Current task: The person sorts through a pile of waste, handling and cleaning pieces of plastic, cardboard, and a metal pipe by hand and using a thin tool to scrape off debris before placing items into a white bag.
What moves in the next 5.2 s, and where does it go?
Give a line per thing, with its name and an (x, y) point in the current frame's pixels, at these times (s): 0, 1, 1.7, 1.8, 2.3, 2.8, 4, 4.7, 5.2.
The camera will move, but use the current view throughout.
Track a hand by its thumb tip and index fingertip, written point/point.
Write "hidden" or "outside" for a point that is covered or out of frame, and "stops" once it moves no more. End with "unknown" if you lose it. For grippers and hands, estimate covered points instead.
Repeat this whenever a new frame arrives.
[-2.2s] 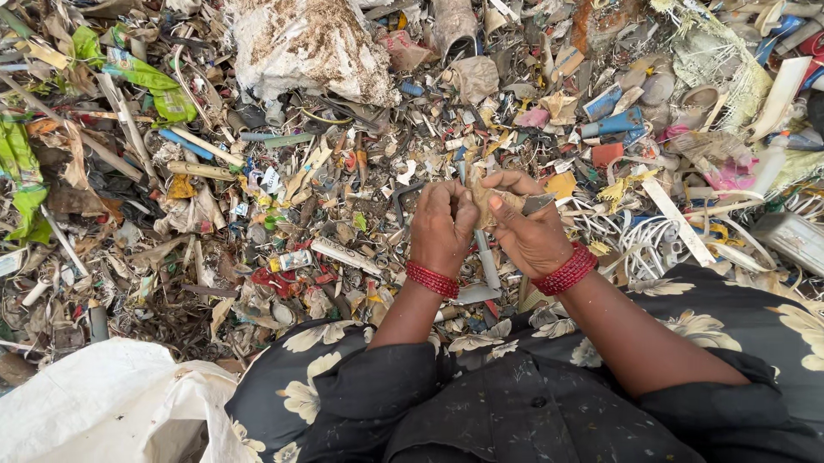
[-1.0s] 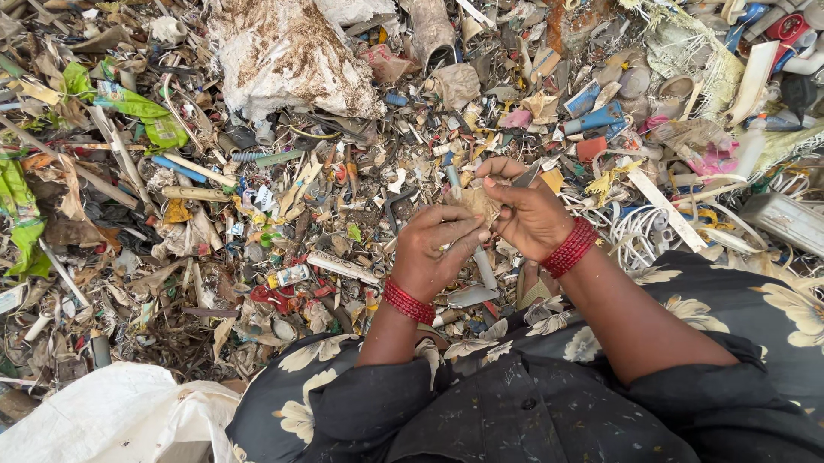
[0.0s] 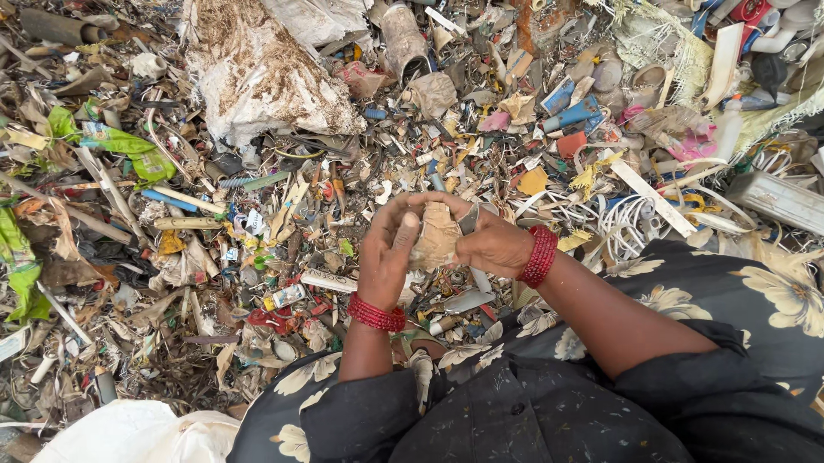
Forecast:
tan dirty plastic fragment: (435, 237) (462, 234) (464, 217) (474, 207) (465, 233) (460, 228) (479, 209) (484, 209) (466, 209)
thin metal scraping blade: (469, 220) (455, 184) hidden hidden hidden hidden hidden hidden hidden
left hand: (413, 224)/(415, 210) (450, 228)/(448, 210) (459, 234)/(443, 227) (437, 230)/(430, 217) (444, 225)/(437, 208) (440, 217)/(435, 215) (470, 249)/(469, 232) (479, 241)/(475, 228) (461, 229)/(456, 226)
right hand: (451, 253)/(418, 199) (471, 186)/(431, 206) (487, 170)/(430, 201) (496, 159)/(432, 197) (480, 179)/(437, 213) (476, 188)/(434, 204) (518, 164)/(455, 195) (518, 163)/(467, 194) (494, 170)/(454, 198)

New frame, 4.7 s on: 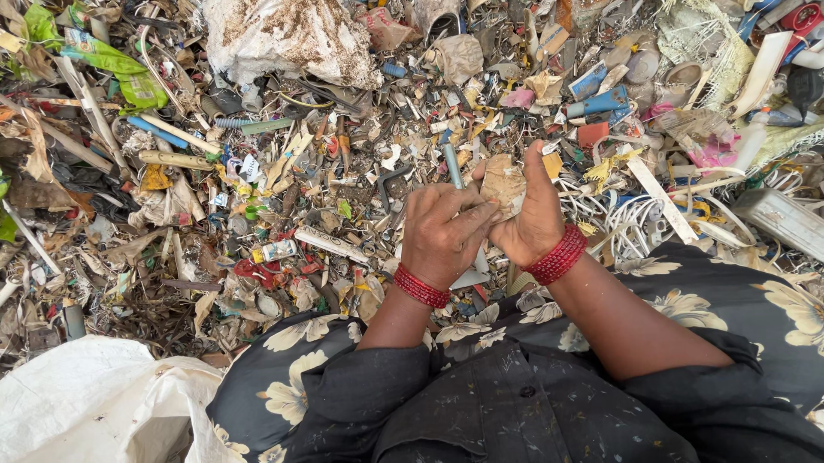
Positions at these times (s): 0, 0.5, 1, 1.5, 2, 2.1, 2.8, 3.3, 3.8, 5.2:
tan dirty plastic fragment: (502, 185) (480, 185) (481, 183) (432, 170) (436, 168) (436, 171) (438, 174) (444, 175) (452, 178) (433, 176)
thin metal scraping blade: hidden hidden hidden (479, 190) (470, 161) (468, 163) (462, 187) hidden hidden hidden
left hand: (494, 218)/(493, 204) (474, 205)/(469, 200) (471, 201)/(462, 186) (430, 188)/(430, 175) (433, 189)/(426, 168) (437, 192)/(433, 171) (446, 196)/(452, 192) (444, 207)/(443, 185) (447, 207)/(444, 184) (430, 192)/(435, 180)
right hand: (543, 141)/(485, 169) (515, 147)/(468, 172) (512, 145)/(474, 160) (488, 157)/(465, 169) (467, 178)/(470, 156) (468, 173)/(474, 150) (465, 181)/(455, 161) (466, 186)/(448, 166) (473, 186)/(452, 163) (463, 195)/(448, 174)

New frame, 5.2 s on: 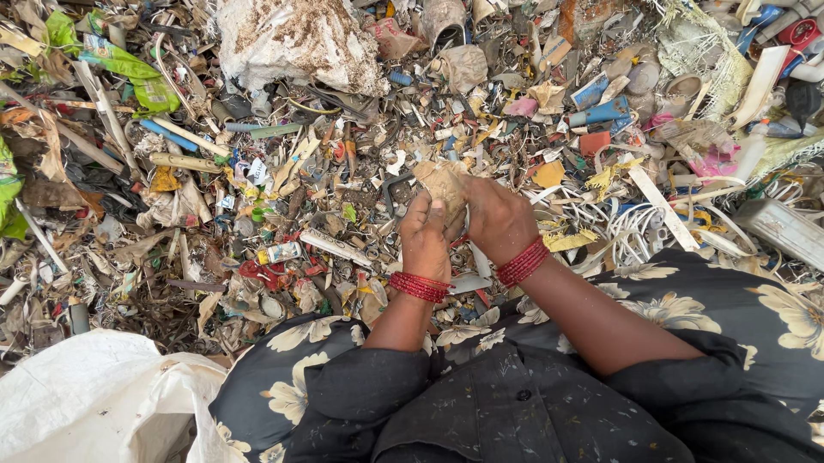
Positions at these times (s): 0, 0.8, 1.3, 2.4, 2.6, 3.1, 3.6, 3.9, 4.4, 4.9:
tan dirty plastic fragment: (440, 184) (442, 176) (441, 176) (436, 173) (436, 178) (452, 186) (463, 185) (454, 191) stops
thin metal scraping blade: hidden (463, 191) hidden hidden (444, 209) (501, 172) (491, 200) (481, 208) (495, 204) (487, 201)
left hand: (437, 199)/(443, 188) (436, 197)/(441, 180) (440, 196)/(446, 187) (436, 202)/(439, 182) (431, 198)/(433, 177) (431, 197)/(434, 178) (449, 207)/(453, 176) (447, 205)/(453, 186) (440, 190)/(433, 175) (419, 172)/(416, 172)
right hand: (470, 203)/(455, 182) (465, 200)/(458, 182) (470, 193)/(458, 174) (473, 198)/(454, 175) (467, 208)/(448, 183) (502, 163)/(490, 160) (459, 209)/(458, 205) (456, 220)/(457, 210) (464, 203)/(457, 197) (463, 203)/(457, 197)

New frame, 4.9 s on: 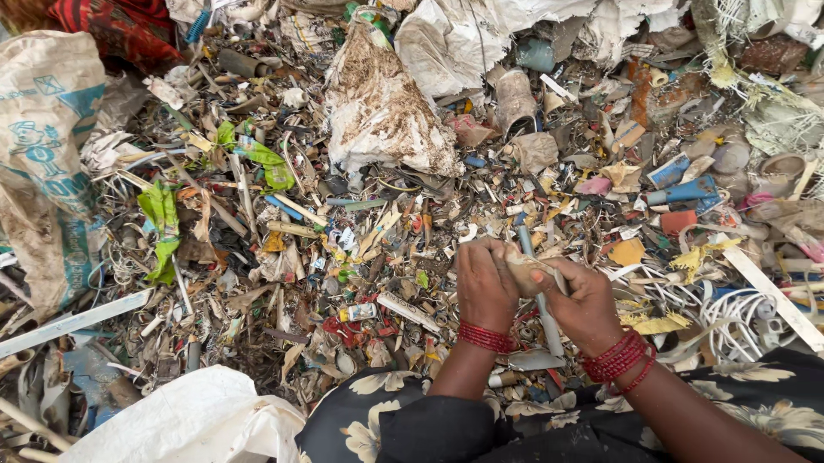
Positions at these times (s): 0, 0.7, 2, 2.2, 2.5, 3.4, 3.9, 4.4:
tan dirty plastic fragment: (525, 271) (530, 293) (526, 279) (546, 256) (542, 268) (538, 278) (545, 263) (551, 270)
thin metal scraping blade: (558, 279) (554, 291) (565, 292) (600, 265) (600, 267) (584, 294) (598, 287) (596, 289)
left hand: (494, 248)/(491, 248) (520, 283)/(523, 267) (510, 268)/(506, 268) (497, 263)/(498, 257) (508, 269)/(516, 254) (502, 264)/(489, 259) (524, 282)/(521, 264) (531, 277)/(519, 269)
right hand: (534, 278)/(528, 273) (532, 292)/(524, 282) (542, 282)/(537, 265) (565, 262)/(558, 256) (566, 257)/(556, 263) (550, 276)/(545, 274) (565, 270)/(561, 268) (561, 271)/(554, 271)

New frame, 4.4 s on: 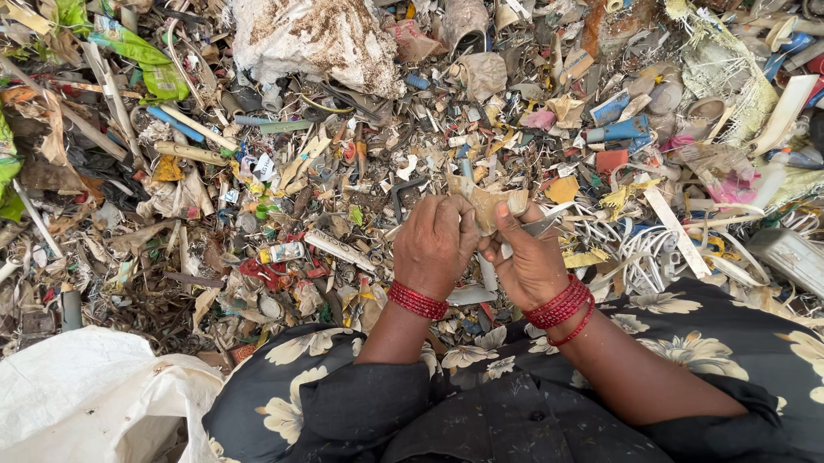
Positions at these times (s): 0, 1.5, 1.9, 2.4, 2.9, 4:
tan dirty plastic fragment: (493, 207) (483, 208) (441, 178) (449, 183) (449, 187) (462, 207)
thin metal scraping blade: (537, 226) (546, 209) (532, 204) (477, 198) (486, 210) (498, 221)
left hand: (472, 215)/(460, 207) (474, 216)/(453, 197) (427, 194)/(426, 190) (444, 209)/(443, 190) (456, 212)/(458, 196) (466, 212)/(462, 199)
right hand: (503, 208)/(495, 208) (514, 193)/(500, 196) (496, 193)/(504, 190) (485, 212)/(483, 190) (482, 216)/(487, 199) (474, 226)/(475, 226)

